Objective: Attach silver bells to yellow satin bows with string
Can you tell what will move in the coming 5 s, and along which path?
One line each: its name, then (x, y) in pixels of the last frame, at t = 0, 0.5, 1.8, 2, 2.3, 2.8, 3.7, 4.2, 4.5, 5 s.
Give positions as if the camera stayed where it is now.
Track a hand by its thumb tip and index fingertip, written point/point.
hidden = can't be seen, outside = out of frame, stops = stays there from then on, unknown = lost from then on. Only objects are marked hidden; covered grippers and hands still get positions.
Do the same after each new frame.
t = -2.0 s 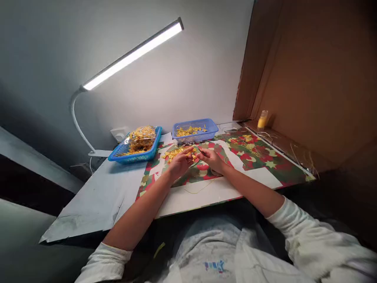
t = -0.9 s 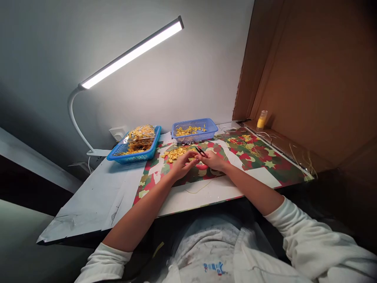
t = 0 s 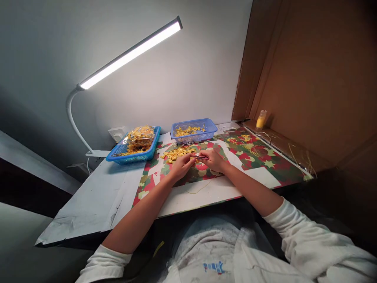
small dark-handled pliers: (201, 158) (202, 159) (198, 155) (198, 155) (198, 155) (199, 155) (201, 150) (198, 155) stops
yellow satin bow with bell: (194, 160) (195, 162) (189, 155) (189, 155) (189, 155) (190, 155) stops
left hand: (196, 160)/(197, 161) (196, 158)/(199, 166) (190, 154)/(187, 159) (190, 154)/(188, 159) (189, 154)/(187, 159) (191, 154)/(186, 159) (193, 154)/(191, 161) (189, 153)/(188, 158) (191, 154)/(189, 160) (191, 155)/(189, 162)
right hand: (196, 159)/(202, 161) (198, 161)/(202, 163) (199, 152)/(207, 161) (199, 152)/(208, 161) (198, 152)/(207, 161) (198, 153)/(206, 162) (203, 146)/(204, 159) (198, 152)/(206, 163) stops

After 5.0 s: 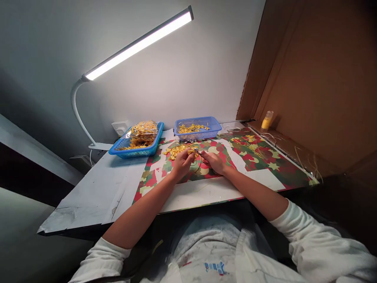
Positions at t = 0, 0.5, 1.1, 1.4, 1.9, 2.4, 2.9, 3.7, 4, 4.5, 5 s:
small dark-handled pliers: (201, 154) (213, 145) (210, 150) (214, 146) (214, 146) (200, 154) stops
yellow satin bow with bell: (194, 155) (196, 157) (197, 159) (197, 162) (195, 158) stops
left hand: (195, 153)/(191, 160) (197, 157)/(195, 163) (202, 157)/(203, 159) (201, 157)/(199, 164) (200, 154)/(193, 161) (194, 149)/(191, 155) (195, 149)/(192, 156) (196, 149)/(192, 158) (197, 149)/(194, 159) (198, 152)/(195, 143) (197, 153)/(194, 142)
right hand: (201, 150)/(208, 161) (200, 155)/(211, 156) (199, 160)/(212, 157) (199, 159)/(212, 154) (199, 155)/(213, 153) (198, 154)/(208, 163) (199, 153)/(210, 161) (199, 153)/(206, 164) stops

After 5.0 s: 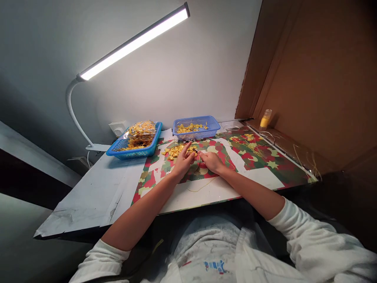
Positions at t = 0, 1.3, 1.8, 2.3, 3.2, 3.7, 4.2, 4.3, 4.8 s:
left hand: (196, 153)/(193, 142) (194, 157)/(192, 147) (195, 157)/(192, 148) (198, 157)/(193, 145) (196, 157)/(194, 147) (200, 157)/(196, 153) (201, 158)/(196, 156) (199, 156)/(196, 157) (197, 154)/(195, 159)
right hand: (198, 151)/(206, 162) (197, 155)/(203, 166) (197, 155)/(204, 167) (197, 154)/(204, 166) (203, 149)/(205, 157) (201, 153)/(200, 150) (200, 154)/(199, 156) stops

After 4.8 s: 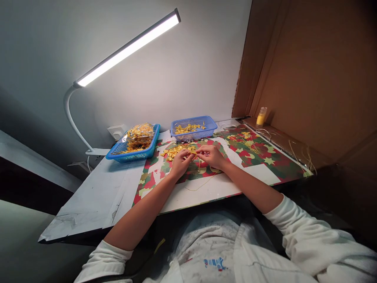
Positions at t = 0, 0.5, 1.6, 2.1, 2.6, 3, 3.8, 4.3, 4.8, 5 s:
right hand: (197, 154)/(195, 155) (197, 154)/(196, 156) (202, 147)/(202, 150) (213, 142)/(213, 137) (196, 156)/(194, 156) (195, 158)/(199, 161) (198, 152)/(201, 159) (196, 158)/(201, 159) (200, 155)/(204, 159) (201, 153)/(205, 157)

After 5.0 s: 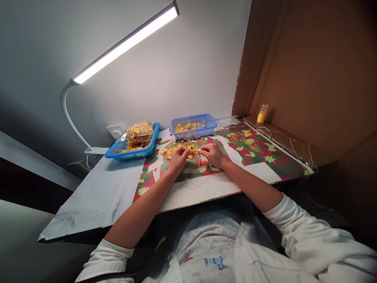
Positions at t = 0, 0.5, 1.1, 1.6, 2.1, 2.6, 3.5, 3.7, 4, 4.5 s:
yellow satin bow with bell: (193, 153) (191, 154) (194, 163) stops
thin yellow string: (194, 187) (193, 187) (193, 188) (194, 188) (194, 187) (202, 178) (200, 179) (200, 180) (200, 179) (196, 182)
left hand: (191, 149)/(187, 155) (184, 150)/(181, 153) (196, 155)/(193, 160) (184, 151)/(183, 156) (189, 151)/(187, 156) (196, 158)/(194, 162) (197, 157)/(195, 161) (196, 157)/(195, 162) (196, 159)/(195, 162) (189, 155)/(187, 158)
right hand: (201, 151)/(206, 156) (204, 148)/(208, 152) (199, 154)/(205, 158) (205, 144)/(209, 151) (209, 140)/(206, 138) (195, 155)/(195, 157) (197, 150)/(199, 153) (196, 155)/(197, 156) (195, 155)/(197, 157) (216, 132)/(215, 135)

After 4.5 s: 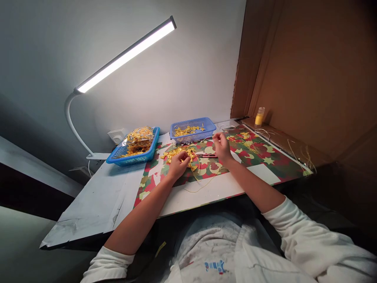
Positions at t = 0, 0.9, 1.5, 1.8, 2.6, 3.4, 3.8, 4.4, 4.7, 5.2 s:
small dark-handled pliers: (207, 156) (207, 156) (207, 156) (205, 155) (209, 152) hidden hidden hidden (199, 159) (197, 164)
thin yellow string: (196, 185) (195, 188) (194, 190) (194, 190) (190, 182) (188, 182) (188, 180) (189, 180) stops
left hand: (189, 158)/(187, 161) (189, 151)/(187, 155) (179, 148)/(177, 151) (180, 149)/(178, 152) (191, 153)/(188, 156) (194, 159)/(191, 162) (194, 160)/(191, 163) (194, 159)/(191, 163) (185, 151)/(184, 155) (186, 153)/(185, 156)
right hand: (215, 136)/(214, 138) (190, 166)/(195, 169) (203, 147)/(204, 155) (206, 158)/(210, 156) (209, 153)/(211, 154) (197, 154)/(198, 159) (198, 155)/(198, 160) (198, 153)/(199, 158) (194, 168)/(192, 159) (189, 171)/(190, 170)

